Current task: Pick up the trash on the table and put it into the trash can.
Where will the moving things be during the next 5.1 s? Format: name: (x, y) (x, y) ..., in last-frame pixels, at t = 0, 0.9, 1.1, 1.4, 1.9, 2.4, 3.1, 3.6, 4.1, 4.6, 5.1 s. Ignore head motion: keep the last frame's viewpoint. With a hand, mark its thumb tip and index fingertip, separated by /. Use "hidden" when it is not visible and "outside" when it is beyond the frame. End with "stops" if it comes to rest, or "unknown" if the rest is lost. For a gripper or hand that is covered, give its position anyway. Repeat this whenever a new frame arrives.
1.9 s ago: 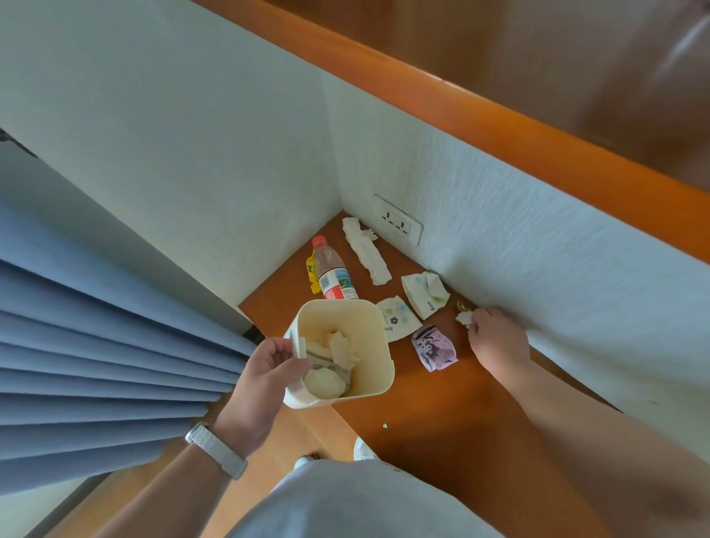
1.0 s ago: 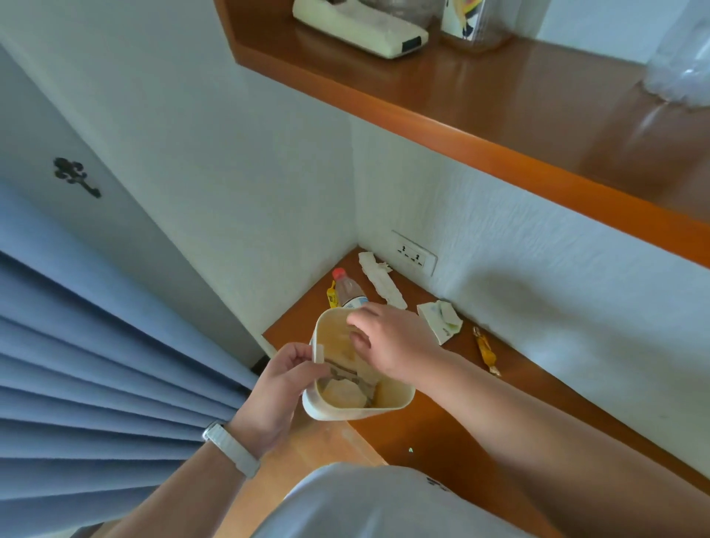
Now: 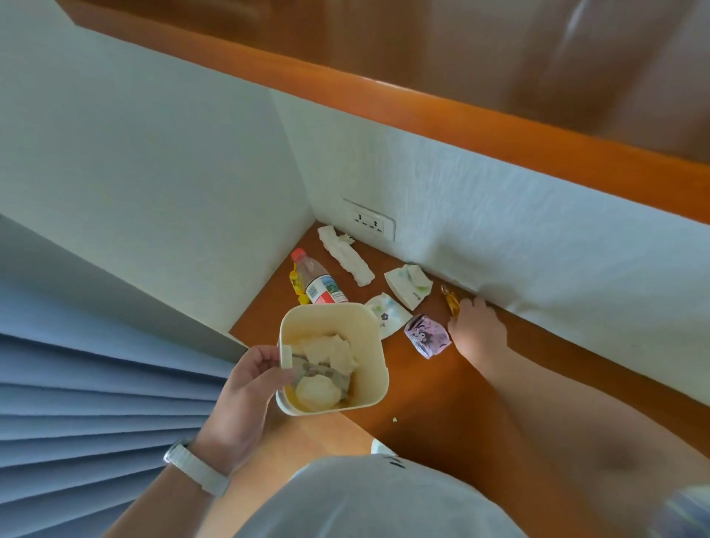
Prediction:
small cream trash can: (333, 358) (314, 358) (298, 365) (267, 372) (272, 362) (270, 340) (276, 339) (268, 349) (242, 359) (246, 354) (250, 348)
orange snack wrapper: (451, 302) (313, 306) (268, 346) (215, 381) (225, 365) (228, 331) (239, 329) (222, 351) (182, 366) (191, 357) (195, 357)
crushed paper cup with green print: (408, 285) (408, 285) (408, 285) (408, 285) (408, 285) (399, 283) (395, 291) (342, 273) (272, 344) (269, 345) (275, 344)
left hand: (294, 374)/(296, 362) (273, 376)/(278, 363) (260, 379)/(266, 367) (236, 383)/(243, 372) (233, 383)/(240, 369) (229, 361)/(234, 354) (237, 362)/(241, 354) (231, 371)/(237, 362) (224, 381)/(221, 369) (228, 375)/(225, 363) (222, 372)/(221, 360)
right hand: (455, 314)/(464, 306) (337, 313)/(338, 292) (303, 342)/(310, 330) (276, 349)/(284, 333) (367, 293)/(368, 278) (400, 286)/(420, 269) (408, 293)/(415, 290) (363, 259)/(369, 256) (281, 326)/(291, 321) (284, 342)/(303, 345) (278, 341)/(281, 311)

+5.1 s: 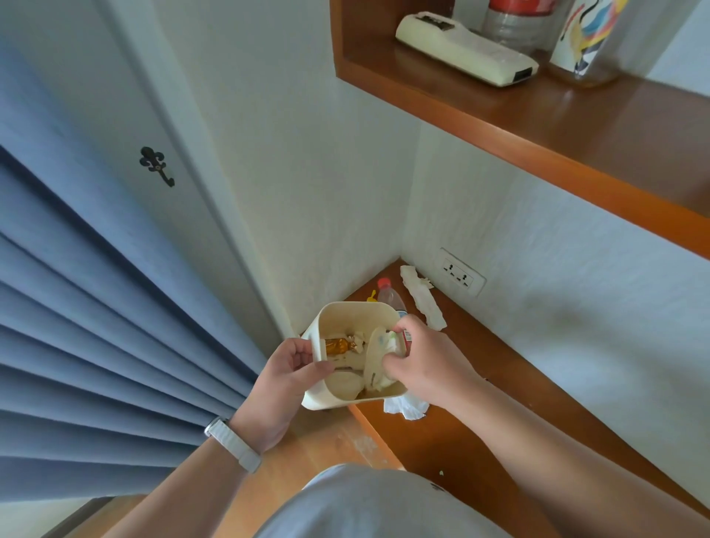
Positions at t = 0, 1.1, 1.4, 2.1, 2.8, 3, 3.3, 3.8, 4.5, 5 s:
small cream trash can: (355, 355) (377, 366) (380, 361) (383, 379) (362, 368) (354, 368) (352, 365) (363, 358) (367, 363) (352, 369)
orange snack wrapper: (338, 346) (364, 357) (366, 352) (369, 370) (342, 362) (335, 364) (333, 362) (345, 354) (354, 360) (338, 369)
crushed paper cup with green print: (383, 358) (420, 376) (425, 369) (409, 406) (391, 384) (384, 377) (385, 369) (393, 370) (385, 384) (364, 380)
flattened paper cup with flower print: (450, 362) (450, 362) (450, 362) (450, 362) (441, 370) (437, 369) (436, 372) (454, 343) (357, 339) (336, 353)
left hand: (332, 368)/(322, 357) (360, 381)/(346, 366) (362, 376)/(348, 361) (371, 393)/(352, 377) (347, 382)/(327, 372) (337, 384)/(319, 375) (331, 382)/(314, 373) (337, 370)/(327, 361) (346, 369)/(336, 360) (327, 376)/(319, 370)
right hand: (384, 356)/(389, 330) (414, 360)/(412, 336) (417, 356)/(413, 336) (412, 393)/(408, 383) (449, 374)/(444, 350) (432, 381)/(434, 344) (431, 374)/(434, 348) (460, 332)/(458, 324) (380, 328)/(382, 327) (398, 309)/(408, 315)

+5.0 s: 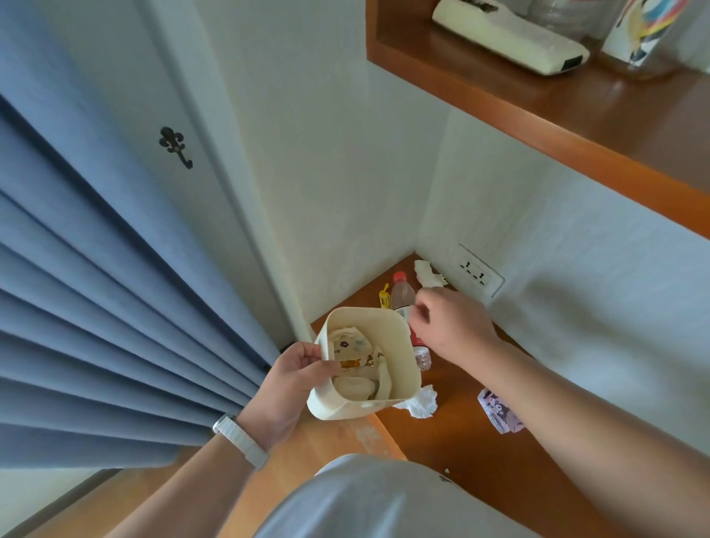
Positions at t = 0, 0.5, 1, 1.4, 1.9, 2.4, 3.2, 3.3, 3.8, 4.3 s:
small cream trash can: (365, 363) (368, 358) (379, 369) (404, 382) (418, 410) (391, 393) (331, 370) (324, 367) (326, 354) (311, 347)
orange snack wrapper: (351, 363) (354, 358) (364, 368) (388, 380) hidden hidden hidden hidden hidden hidden
crushed paper cup with green print: (384, 378) (386, 374) (395, 386) (420, 400) (446, 441) (411, 412) (349, 384) (342, 381) (343, 368) (334, 369)
flattened paper cup with flower print: (351, 346) (355, 341) (367, 351) (393, 364) (402, 389) (371, 377) (309, 353) (301, 352) (303, 340) (295, 328)
purple snack wrapper: (501, 412) (493, 395) (493, 410) (478, 359) (428, 396) (395, 391) (326, 362) (318, 359) (314, 349) (303, 341)
crumpled white tissue: (419, 403) (419, 403) (419, 403) (419, 403) (419, 403) (419, 403) (401, 395) (399, 396) (349, 329) (303, 357)
left hand: (341, 369)/(331, 361) (345, 361)/(336, 356) (347, 371)/(343, 365) (378, 384)/(368, 376) (398, 411)/(386, 402) (360, 402)/(352, 395) (302, 380)/(298, 374) (293, 377)/(290, 372) (297, 365)/(296, 359) (292, 353)/(291, 347)
right hand: (415, 304)/(424, 312) (479, 402)/(493, 378) (493, 420)/(496, 412) (465, 371)/(463, 361) (416, 401)/(411, 378) (457, 350)/(453, 339) (405, 407)/(399, 383) (403, 402)/(397, 388) (348, 324)/(347, 322) (303, 328)/(304, 308)

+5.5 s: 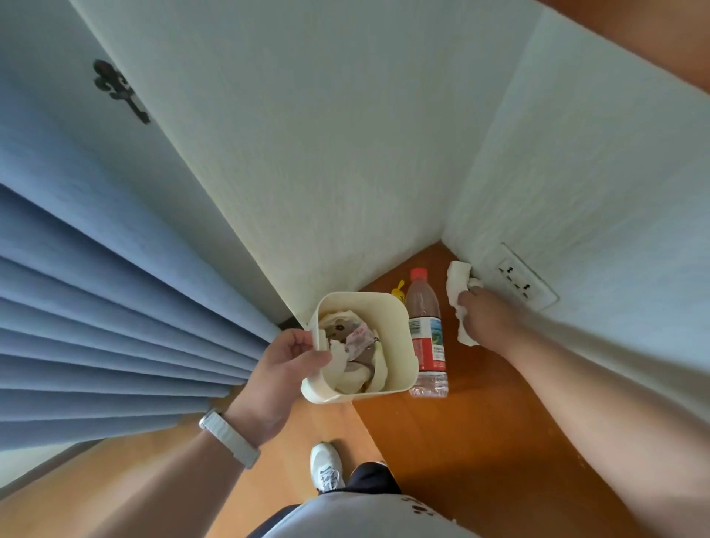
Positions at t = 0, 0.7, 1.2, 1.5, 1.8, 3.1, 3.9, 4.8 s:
small cream trash can: (362, 346) (340, 333) (319, 353) (317, 362) (321, 369) (353, 347) (330, 355) (308, 360)
crushed paper cup with green print: (378, 368) (360, 356) (342, 382) (340, 407) (341, 411) (374, 368) (355, 382) (328, 377)
flattened paper cup with flower print: (338, 326) (316, 311) hidden hidden hidden (333, 326) (307, 333) (285, 343)
purple snack wrapper: (358, 342) (337, 328) hidden hidden hidden (350, 347) (329, 357) (305, 361)
crumpled white tissue: (338, 362) (320, 350) hidden hidden hidden hidden hidden hidden
long white tissue: (460, 297) (440, 300) (299, 345) (311, 372) (310, 388) (324, 359) (305, 370) (287, 380)
small torn white paper scrap: (475, 283) (475, 283) (475, 283) (475, 283) (475, 283) (470, 311) (314, 325) hidden
yellow candy wrapper: (398, 291) (398, 291) (398, 291) (398, 291) (398, 291) (398, 291) hidden (395, 327)
left hand: (331, 358)/(323, 348) (302, 345)/(302, 332) (287, 365)/(290, 346) (286, 379)/(288, 358) (283, 389)/(286, 367) (314, 370)/(311, 348) (291, 375)/(294, 354) (276, 379)/(276, 368)
right hand: (471, 312)/(462, 303) (449, 289)/(446, 282) (300, 324)/(305, 321) (301, 344)/(299, 346) (298, 360)/(300, 362) (468, 316)/(467, 314) (326, 323)/(325, 301) (401, 319)/(383, 298)

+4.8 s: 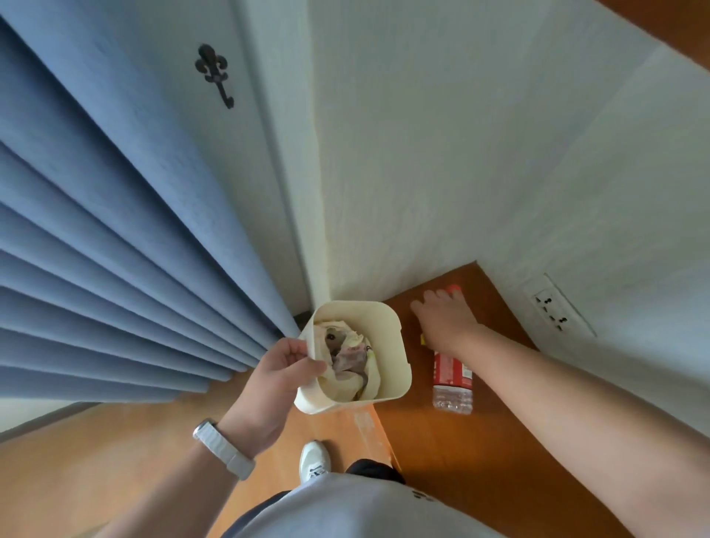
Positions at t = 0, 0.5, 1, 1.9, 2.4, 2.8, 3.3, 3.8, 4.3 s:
small cream trash can: (355, 356) (329, 359) (333, 366) (323, 359) (301, 383) (341, 379) (373, 361) (358, 353) (322, 372)
crushed paper cup with green print: (373, 376) (349, 379) (352, 388) (344, 381) (325, 402) (360, 405) (389, 385) (375, 374) hidden
flattened paper cup with flower print: (334, 336) (306, 342) (312, 346) (299, 337) (278, 364) (320, 357) (354, 337) (338, 327) hidden
purple snack wrapper: (352, 357) (327, 361) (330, 370) (320, 360) (300, 384) (337, 383) (370, 359) (355, 349) hidden
long white tissue: (332, 373) (306, 380) (308, 386) (298, 378) (280, 406) (316, 398) (345, 372) (331, 365) hidden
yellow candy wrapper: (423, 338) (406, 322) (410, 319) (360, 309) (305, 351) (350, 349) (385, 333) (369, 323) hidden
plastic water bottle with red cap: (453, 364) (453, 364) (453, 364) (453, 364) (453, 364) (463, 366) (465, 367) (507, 303) (317, 348)
left hand: (327, 370)/(319, 359) (298, 378)/(292, 363) (302, 385)/(296, 367) (290, 380)/(288, 357) (270, 405)/(269, 383) (309, 397)/(306, 374) (334, 370)/(332, 356) (323, 361)/(320, 343) (310, 381)/(307, 353)
right hand: (434, 331)/(417, 308) (425, 323)/(417, 314) (415, 338)/(421, 322) (369, 319)/(387, 328) (334, 325)/(341, 303) (473, 353)/(503, 339) (445, 364)/(459, 362) (458, 313)/(493, 283) (315, 347)/(359, 302)

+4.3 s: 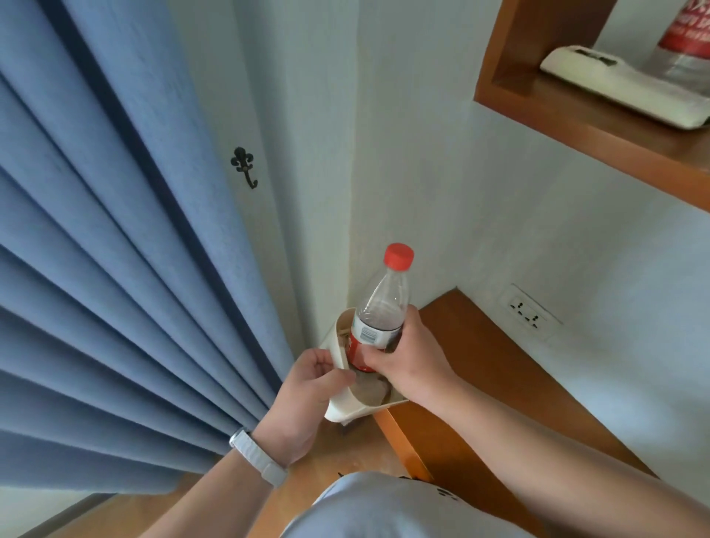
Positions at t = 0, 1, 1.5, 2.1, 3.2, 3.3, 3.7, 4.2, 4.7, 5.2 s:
small cream trash can: (359, 375) (375, 371) (393, 377) (490, 417) outside outside outside outside outside outside
yellow candy wrapper: hidden hidden (392, 337) hidden hidden hidden outside outside outside outside
plastic water bottle with red cap: (379, 314) (391, 355) (413, 367) (524, 407) outside outside outside outside outside outside
left hand: (354, 380)/(343, 365) (352, 385)/(341, 370) (366, 384)/(357, 372) (458, 407)/(452, 398) outside outside outside outside/(682, 489) outside outside
right hand: (354, 350)/(381, 312) (409, 352)/(415, 344) (431, 371)/(434, 367) (534, 465)/(537, 423) outside outside outside outside outside outside

